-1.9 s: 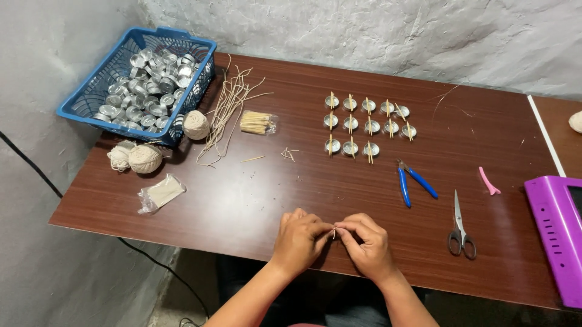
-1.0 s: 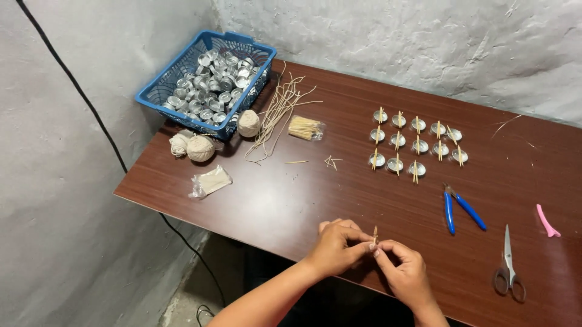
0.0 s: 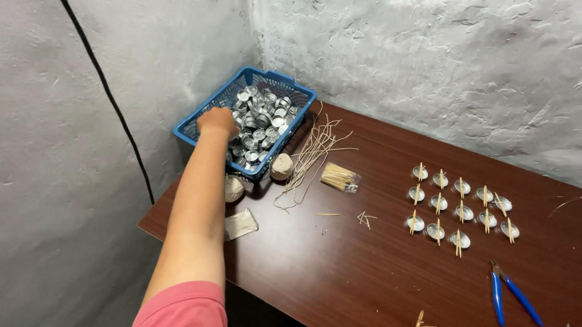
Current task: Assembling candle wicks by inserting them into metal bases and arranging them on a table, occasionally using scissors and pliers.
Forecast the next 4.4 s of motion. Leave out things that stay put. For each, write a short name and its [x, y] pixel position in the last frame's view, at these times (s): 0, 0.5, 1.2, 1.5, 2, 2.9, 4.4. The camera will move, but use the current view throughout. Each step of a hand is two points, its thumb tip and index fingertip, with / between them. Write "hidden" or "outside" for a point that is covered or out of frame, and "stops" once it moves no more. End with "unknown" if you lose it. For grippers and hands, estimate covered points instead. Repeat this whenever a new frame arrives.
toothpick wick holder with wick: hidden hidden outside outside outside [401, 325] [484, 247]
small metal tealight cup: hidden hidden [235, 91] [350, 266] [398, 320] [401, 326] [484, 249]
left hand: [234, 130]/[226, 125] [230, 119]/[232, 118] [239, 102]/[235, 99] [352, 275]/[352, 254] [388, 321]/[396, 300] [391, 326]/[398, 313] outside/[401, 312]

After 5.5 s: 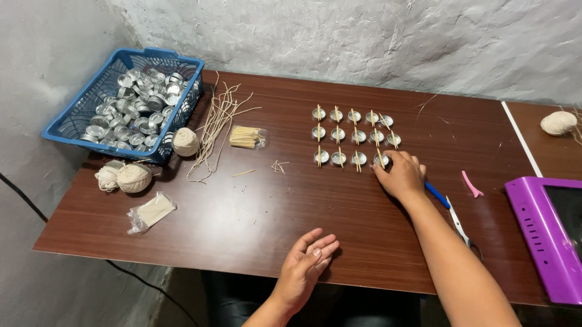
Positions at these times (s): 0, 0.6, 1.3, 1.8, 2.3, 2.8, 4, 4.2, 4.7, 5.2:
small metal tealight cup: hidden hidden hidden hidden hidden hidden [214, 163] [276, 216] [303, 232] [303, 232]
left hand: [319, 249]/[321, 231] [323, 253]/[324, 238] [152, 119]/[152, 120] [139, 141]/[141, 139] [145, 143]/[146, 144] [149, 136]/[151, 124] [219, 166]/[219, 158] [274, 208]/[274, 215] [276, 176]/[273, 171] [245, 144]/[249, 133]
right hand: [374, 165]/[385, 154] [368, 185]/[384, 158] [353, 245]/[358, 225] stops

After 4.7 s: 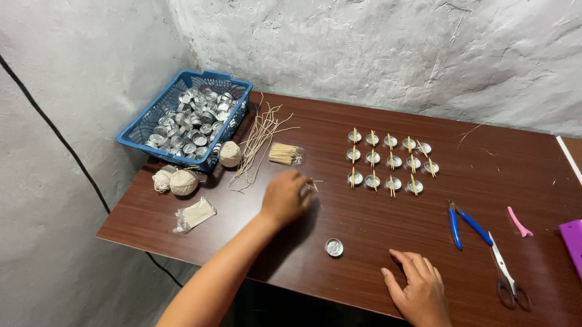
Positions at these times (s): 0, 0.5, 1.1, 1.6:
clear bag of toothpicks: [286, 154] [290, 155] [301, 168] [312, 174]
left hand: [312, 191]/[309, 186] [283, 159]/[288, 149] [294, 178]/[299, 168] [303, 180]/[311, 171]
right hand: [386, 273]/[391, 252] [385, 272]/[391, 252] [322, 182]/[317, 176] [323, 177]/[323, 173]

